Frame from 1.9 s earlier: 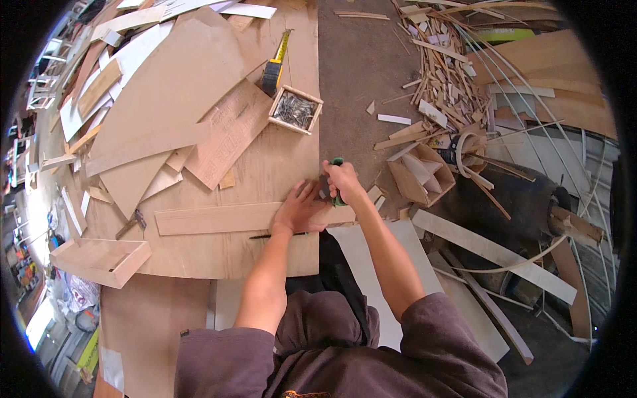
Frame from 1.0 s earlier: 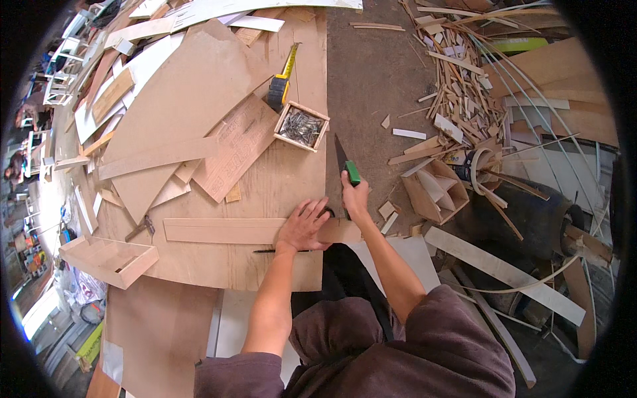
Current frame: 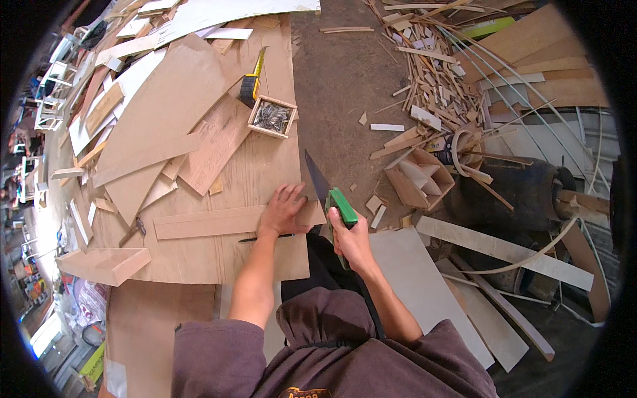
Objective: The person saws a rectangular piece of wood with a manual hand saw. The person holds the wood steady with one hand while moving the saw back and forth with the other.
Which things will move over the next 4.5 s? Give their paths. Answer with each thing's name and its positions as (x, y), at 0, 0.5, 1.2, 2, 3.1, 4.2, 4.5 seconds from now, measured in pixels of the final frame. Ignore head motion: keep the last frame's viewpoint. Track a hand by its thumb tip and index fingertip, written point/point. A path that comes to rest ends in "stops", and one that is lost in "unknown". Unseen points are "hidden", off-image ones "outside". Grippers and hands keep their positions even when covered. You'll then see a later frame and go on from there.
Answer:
hand saw with green handle: (329, 194) (331, 206) (323, 191) (324, 156) (386, 234) (360, 219) (341, 216)
long rectangular wood strip: (247, 220) (245, 220) (247, 221) (245, 221) (248, 219) (275, 207) (276, 207)
left hand: (308, 228)/(303, 199) (309, 228)/(304, 199) (311, 229)/(306, 199) (316, 233)/(311, 201) (306, 223)/(311, 192) (296, 215)/(298, 194) (314, 198)/(316, 181)
right hand: (332, 208)/(331, 221) (333, 220)/(331, 231) (323, 178)/(324, 192) (320, 161)/(321, 170) (373, 248)/(368, 249) (348, 240)/(352, 235) (333, 241)/(341, 235)

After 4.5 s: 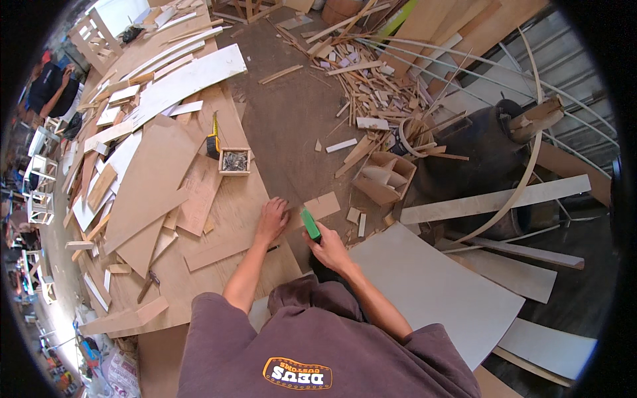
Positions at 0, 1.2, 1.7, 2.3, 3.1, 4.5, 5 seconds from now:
hand saw with green handle: (305, 214) (299, 226) (292, 228) (291, 226) (295, 225) (295, 229) (289, 223)
long rectangular wood strip: (261, 232) (250, 240) stops
left hand: (288, 216)/(285, 202) (279, 240)/(276, 223) (283, 224)/(284, 214) (283, 222)/(277, 206) (286, 218)/(272, 199) (282, 219)/(272, 197) (280, 216)/(274, 200)
right hand: (305, 234)/(312, 229) (295, 243)/(301, 241) (287, 244)/(294, 242) stops

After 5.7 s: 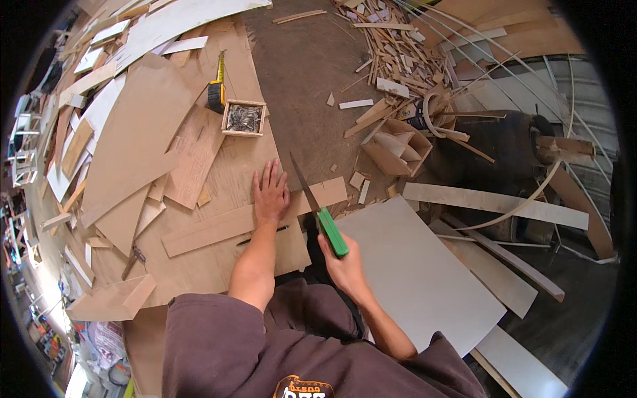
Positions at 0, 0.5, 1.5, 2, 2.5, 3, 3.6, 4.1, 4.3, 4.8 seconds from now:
hand saw with green handle: (320, 211) (310, 175) (310, 166) (320, 200) (322, 186) (322, 199) (311, 179) (304, 162) (309, 175) (326, 201)
right hand: (313, 225)/(318, 225) (313, 205)/(315, 203) (312, 188)/(316, 192) (318, 212)/(322, 216) (324, 208)/(327, 212) (324, 220)/(329, 226) (314, 190)/(315, 193) (296, 157)/(301, 169) (309, 188)/(312, 194) (327, 206)/(331, 217)

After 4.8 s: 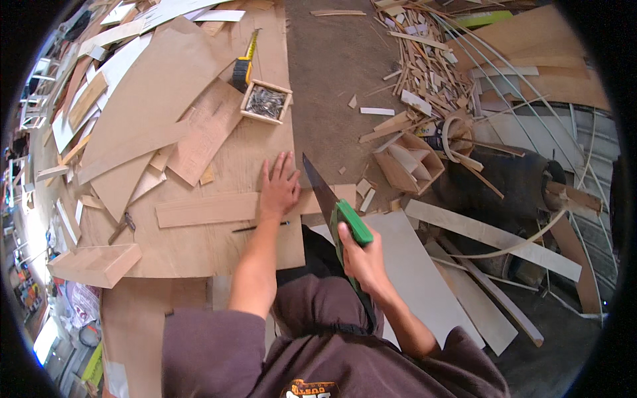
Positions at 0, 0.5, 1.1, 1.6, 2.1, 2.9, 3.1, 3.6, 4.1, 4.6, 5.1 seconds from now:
hand saw with green handle: (335, 207) (317, 162) (336, 215) (334, 212) (317, 164) (339, 231) (338, 241) (338, 237) (336, 220) (311, 169) (321, 144)
right hand: (335, 212)/(337, 224) (315, 160)/(319, 174) (340, 234)/(340, 243) (336, 214)/(336, 225) (316, 166)/(318, 181) (341, 256)/(338, 268) (340, 265)/(338, 275) (337, 257)/(339, 268) (335, 237)/(336, 247) (313, 154)/(317, 173) (319, 155)/(317, 164)

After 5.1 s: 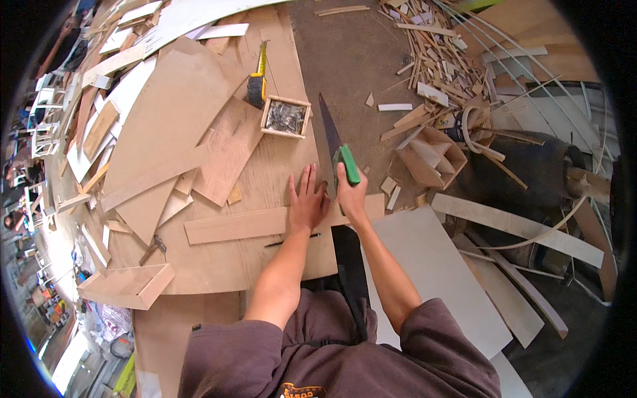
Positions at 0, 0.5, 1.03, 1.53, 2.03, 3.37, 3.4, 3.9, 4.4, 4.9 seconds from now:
hand saw with green handle: (339, 154) (368, 227) (365, 240) (358, 216) (340, 182) (365, 235) (365, 236) (348, 198) (337, 183) (335, 178)
right hand: (339, 165)/(338, 174) (378, 242)/(375, 255) (370, 256)/(369, 264) (361, 220)/(361, 234) (341, 176)/(348, 189) (368, 248)/(369, 258) (368, 249)/(369, 260) (348, 194)/(354, 210) (336, 171)/(344, 182) (330, 164)/(334, 180)

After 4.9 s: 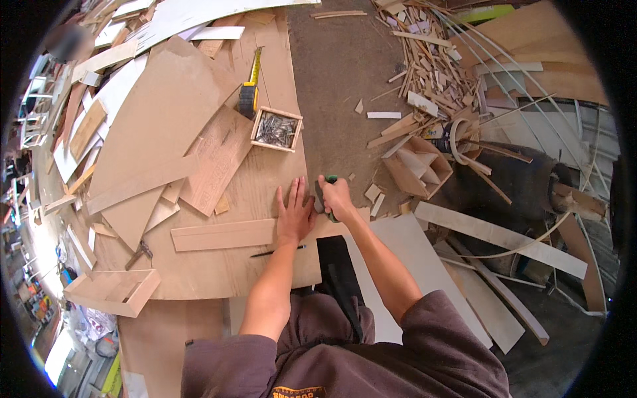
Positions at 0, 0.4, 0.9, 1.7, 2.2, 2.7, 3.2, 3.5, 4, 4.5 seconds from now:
hand saw with green handle: (324, 189) (331, 182) (357, 243) (333, 202) (324, 189) (330, 178) (355, 227) (354, 243) (351, 233) (328, 195)
right hand: (320, 174)/(324, 191) (330, 201)/(330, 207) (364, 253)/(361, 263) (332, 186)/(339, 201) (318, 171)/(323, 184) (328, 189)/(328, 198) (362, 234)/(364, 247) (359, 251)/(361, 262) (352, 232)/(356, 247) (325, 181)/(333, 190)

